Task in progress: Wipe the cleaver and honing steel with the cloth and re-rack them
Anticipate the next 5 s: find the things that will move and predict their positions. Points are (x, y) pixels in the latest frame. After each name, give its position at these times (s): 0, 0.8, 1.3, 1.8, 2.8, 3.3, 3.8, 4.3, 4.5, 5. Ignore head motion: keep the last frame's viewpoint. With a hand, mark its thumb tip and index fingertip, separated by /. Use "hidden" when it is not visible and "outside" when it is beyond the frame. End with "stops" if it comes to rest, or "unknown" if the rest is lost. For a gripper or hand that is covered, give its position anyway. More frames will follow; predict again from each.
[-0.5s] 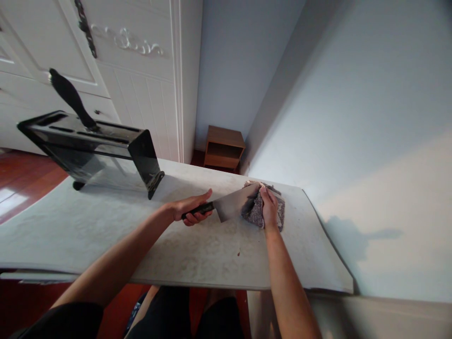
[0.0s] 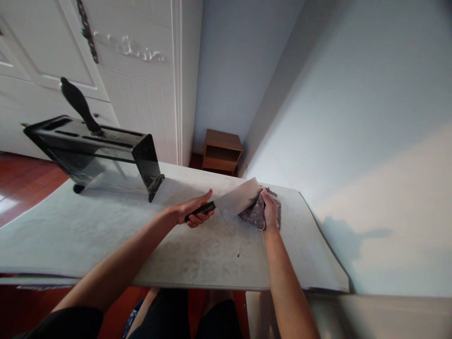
black-handled steel cleaver: (227, 202) (232, 199) (232, 189) (231, 185) (232, 181) (237, 181) (242, 176) (241, 177) (243, 177) (238, 174)
speckled purple-grey cloth: (259, 210) (253, 211) (242, 216) (239, 220) (236, 222) (235, 219) (236, 214) (233, 214) (232, 214) (230, 217)
left hand: (212, 189)/(209, 214) (217, 193)/(212, 215) (214, 190)/(213, 211) (214, 190)/(214, 210) (215, 193)/(216, 213) (220, 195)/(224, 209) (223, 198)/(226, 204) (226, 200)/(223, 198) (222, 202)/(221, 197) (224, 204)/(219, 200)
right hand: (263, 192)/(259, 191) (262, 192)/(257, 192) (249, 194)/(244, 194) (239, 199)/(237, 197) (233, 202)/(233, 201) (237, 199)/(238, 199) (243, 195)/(243, 196) (240, 193)/(231, 189) (234, 200)/(229, 189) (231, 200)/(228, 194)

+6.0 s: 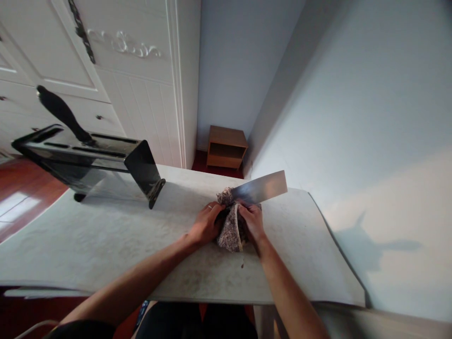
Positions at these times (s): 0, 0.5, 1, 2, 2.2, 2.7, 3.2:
black-handled steel cleaver: (249, 192) (249, 189) (247, 186) (254, 188) (252, 187) (251, 183) (243, 184)
speckled purple-grey cloth: (234, 224) (234, 225) (233, 226) (245, 228) (244, 227) (240, 227) (238, 228)
left hand: (220, 218)/(225, 209) (223, 217)/(223, 208) (226, 222)/(227, 210) (228, 220)/(231, 222) (232, 229)/(234, 230) (233, 223)/(228, 212) (233, 220)/(224, 222)
right hand: (237, 206)/(235, 204) (237, 207)/(236, 206) (231, 212)/(231, 209) (255, 200)/(248, 203) (254, 200)/(246, 203) (244, 205)/(243, 208) (241, 205)/(237, 208)

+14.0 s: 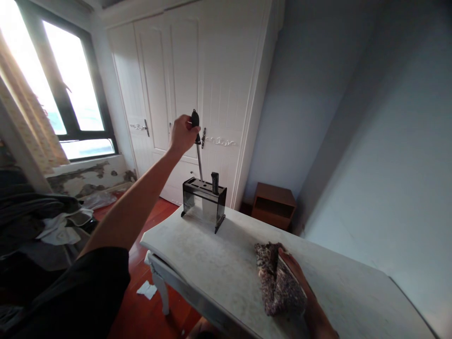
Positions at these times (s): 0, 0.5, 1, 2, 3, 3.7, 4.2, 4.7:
black-handled honing steel: (198, 149) (240, 165) (294, 225) (304, 262) (303, 266) (299, 260) (293, 251) (288, 248)
speckled purple-grey cloth: hidden hidden (287, 271) (298, 278) (304, 278) (306, 275) stops
left hand: (197, 129)/(196, 124) (250, 143)/(248, 130) (282, 221)/(267, 216) (281, 266)/(280, 269) (288, 258)/(282, 269) (281, 261)/(279, 254) (280, 243)/(273, 238) (273, 233)/(264, 230)

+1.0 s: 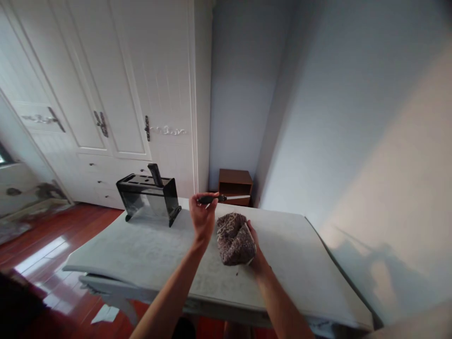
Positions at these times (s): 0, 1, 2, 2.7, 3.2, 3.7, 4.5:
black-handled honing steel: (227, 199) (247, 227) (245, 230) (244, 227) (238, 221) (235, 220) (226, 217)
speckled purple-grey cloth: (234, 239) (242, 242) (248, 240) (251, 236) (254, 235) (253, 235) (245, 233)
left hand: (215, 198)/(204, 197) (230, 237)/(230, 239) (232, 228)/(231, 239) (229, 232)/(229, 227) (227, 218)/(223, 216) (221, 211)/(216, 211) (206, 210)/(204, 210)
right hand: (246, 220)/(232, 223) (256, 216)/(251, 227) (267, 214)/(260, 223) (270, 217)/(266, 226) (272, 219)/(269, 224) (271, 219)/(269, 225) (265, 212)/(249, 212)

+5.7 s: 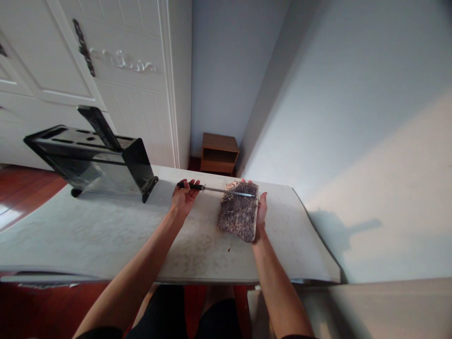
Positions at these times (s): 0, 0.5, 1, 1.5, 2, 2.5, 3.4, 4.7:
black-handled honing steel: (215, 190) (214, 190) (217, 191) (219, 191) (220, 192) (241, 197) (245, 201) (243, 197)
left hand: (190, 183)/(186, 181) (188, 183)/(186, 183) (192, 182)/(190, 184) (194, 184)/(192, 179) (194, 185)/(193, 184) (220, 203)/(214, 198) (218, 211)/(223, 205) (217, 203)/(222, 198)

